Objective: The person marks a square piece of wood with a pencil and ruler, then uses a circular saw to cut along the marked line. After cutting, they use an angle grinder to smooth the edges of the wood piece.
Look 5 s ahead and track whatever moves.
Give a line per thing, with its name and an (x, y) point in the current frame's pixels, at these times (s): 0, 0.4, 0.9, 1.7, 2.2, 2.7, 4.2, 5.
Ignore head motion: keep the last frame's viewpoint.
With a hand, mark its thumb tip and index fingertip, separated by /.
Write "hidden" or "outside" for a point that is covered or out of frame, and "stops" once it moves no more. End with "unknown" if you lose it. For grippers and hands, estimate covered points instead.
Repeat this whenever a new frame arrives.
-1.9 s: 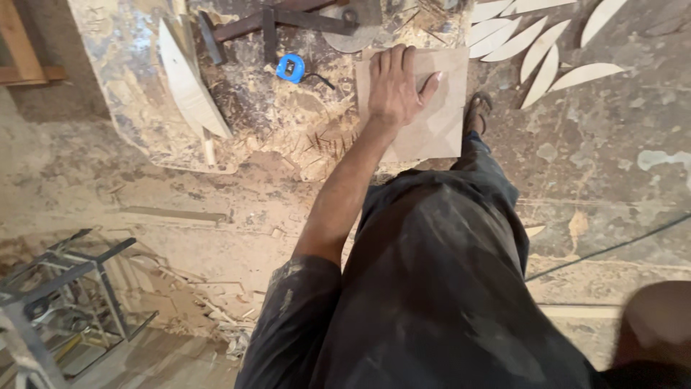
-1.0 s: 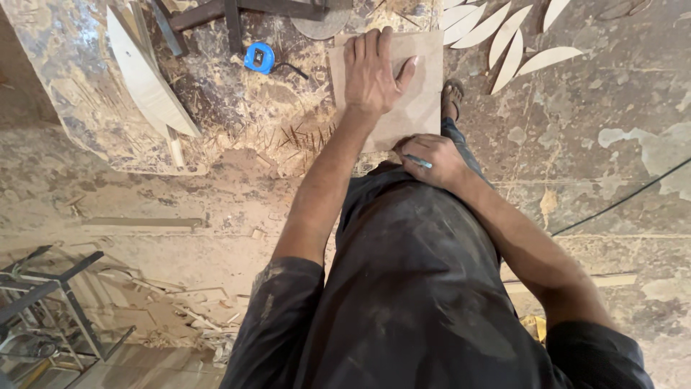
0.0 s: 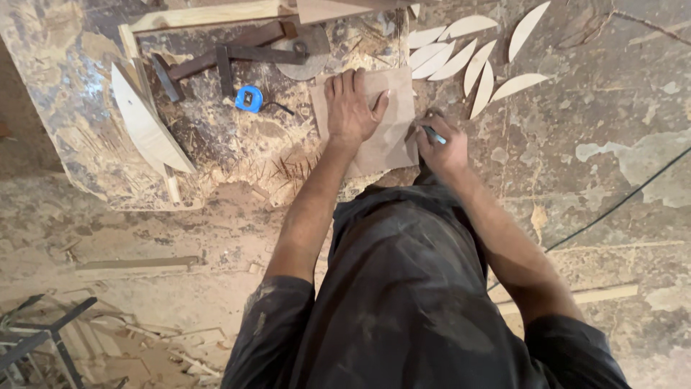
flat board template with cut corners: (365, 121) (365, 121) (365, 121) (365, 121) (365, 121) (352, 131) (349, 123) (375, 104)
square wooden board: hidden hidden hidden hidden hidden (333, 139) (279, 146) (279, 146)
teal pencil: (433, 135) (400, 179) (452, 107) (390, 188) (450, 144) (398, 147) (392, 120) (427, 70)
left hand: (391, 89)/(361, 60) (392, 87)/(360, 60) (391, 88)/(360, 62) (393, 84)/(360, 57) (367, 98)/(309, 72) (313, 124)/(297, 118) (325, 133)/(292, 125) (343, 117)/(326, 101)
right hand: (418, 125)/(419, 117) (385, 171)/(383, 166) (436, 94)/(434, 86) (376, 183)/(374, 177) (430, 136)/(429, 117) (384, 158)/(383, 134) (362, 129)/(376, 98) (390, 89)/(417, 37)

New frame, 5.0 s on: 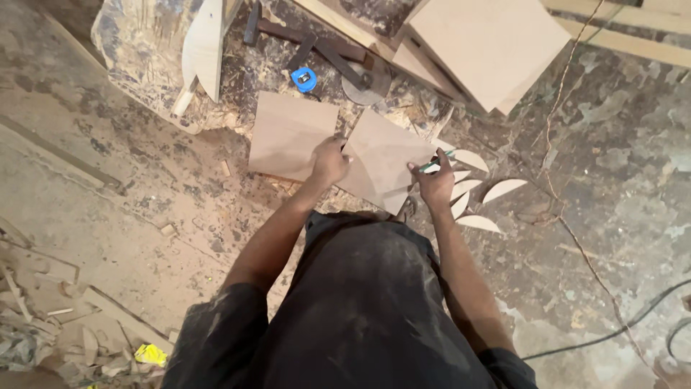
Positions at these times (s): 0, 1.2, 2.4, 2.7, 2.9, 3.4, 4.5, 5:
left hand: (355, 152)/(351, 132) (376, 132)/(372, 117) (354, 159)/(347, 159) (355, 160)/(350, 157) (353, 161)/(348, 156) (352, 160)/(347, 155) (371, 132)/(370, 112) (364, 127)/(362, 114)
right hand: (402, 156)/(441, 137) (411, 153)/(427, 135) (416, 149)/(431, 150) (416, 151)/(427, 149) (417, 152)/(431, 153) (416, 151)/(432, 150) (415, 144)/(430, 144) (411, 150)/(426, 154)

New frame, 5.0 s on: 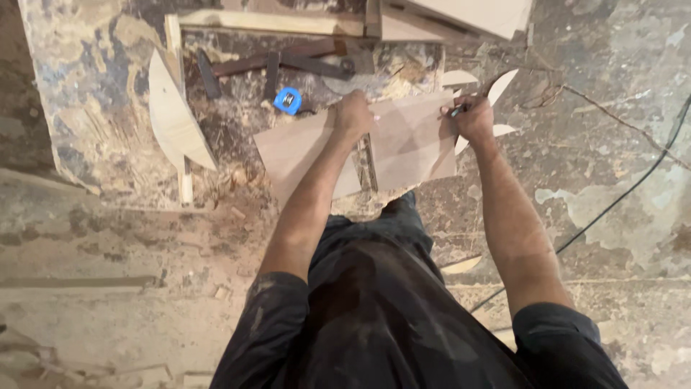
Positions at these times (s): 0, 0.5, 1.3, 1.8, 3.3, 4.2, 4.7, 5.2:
teal pencil: (456, 110) (458, 110) (454, 85) (454, 87) (457, 89) (454, 88) stops
left hand: (378, 107)/(370, 95) (378, 120)/(375, 124) (387, 181)/(381, 157) (386, 180)/(383, 157) (389, 183)/(387, 162) (385, 185)/(384, 163) (397, 154)/(385, 131) (393, 117)/(384, 99)
right hand: (433, 104)/(449, 99) (437, 104)/(450, 93) (443, 93)/(433, 78) (437, 96)/(431, 85) (438, 106)/(433, 81) (442, 98)/(432, 83) stops

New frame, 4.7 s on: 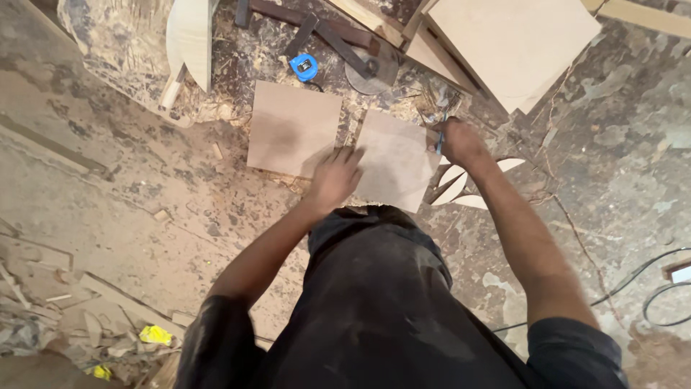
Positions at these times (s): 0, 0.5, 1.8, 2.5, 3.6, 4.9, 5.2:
teal pencil: (442, 136) (440, 137) (424, 202) (414, 208) (421, 205) (374, 236) (366, 232)
left hand: (364, 168)/(364, 143) (381, 136)/(382, 117) (414, 145)/(415, 122) (417, 143)/(416, 121) stops
right hand: (427, 144)/(428, 126) (427, 144)/(428, 128) (425, 189)/(428, 187) (411, 197)/(414, 194) (418, 193)/(421, 189) (372, 218)/(374, 215) (366, 215)/(370, 213)

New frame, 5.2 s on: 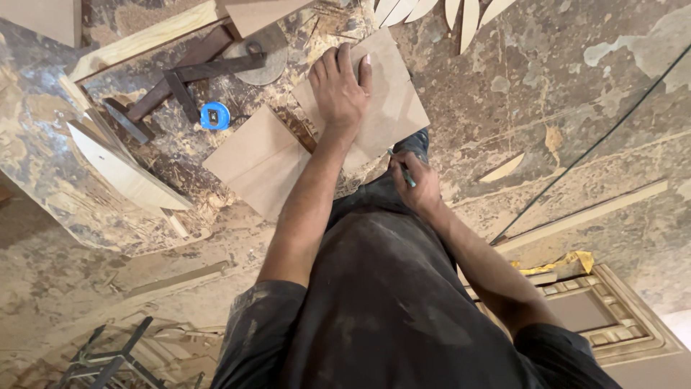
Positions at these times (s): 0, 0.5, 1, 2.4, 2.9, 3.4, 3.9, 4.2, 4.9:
flat board template with cut corners: (360, 99) (360, 99) (371, 96) (163, 198) (128, 162) (128, 153) stops
teal pencil: (406, 174) (427, 143) (436, 93) hidden hidden hidden hidden hidden hidden
left hand: (371, 45)/(345, 26) (373, 45)/(346, 24) (375, 105)/(307, 108) (168, 229)/(173, 217) (127, 190)/(131, 187) (237, 182)/(209, 186) (351, 19)/(312, 7) (355, 9)/(319, 5) (359, 37)/(332, 32)
right hand: (392, 159)/(393, 154) (406, 135)/(405, 132) (408, 94)/(407, 87) outside unknown

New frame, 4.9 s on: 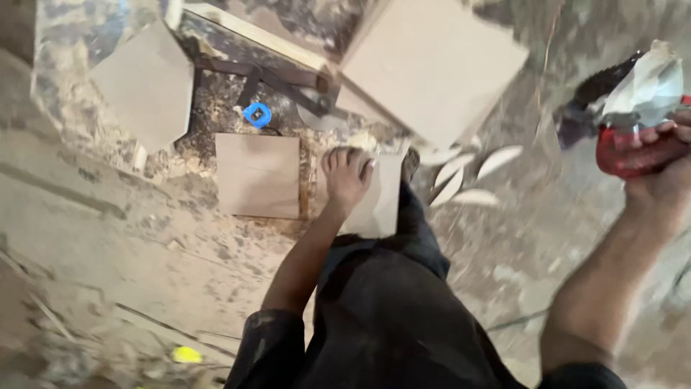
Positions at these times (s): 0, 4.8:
red circular saw: (637, 113) (407, 285)
right hand: (676, 132)/(669, 142) (424, 306)/(428, 300)

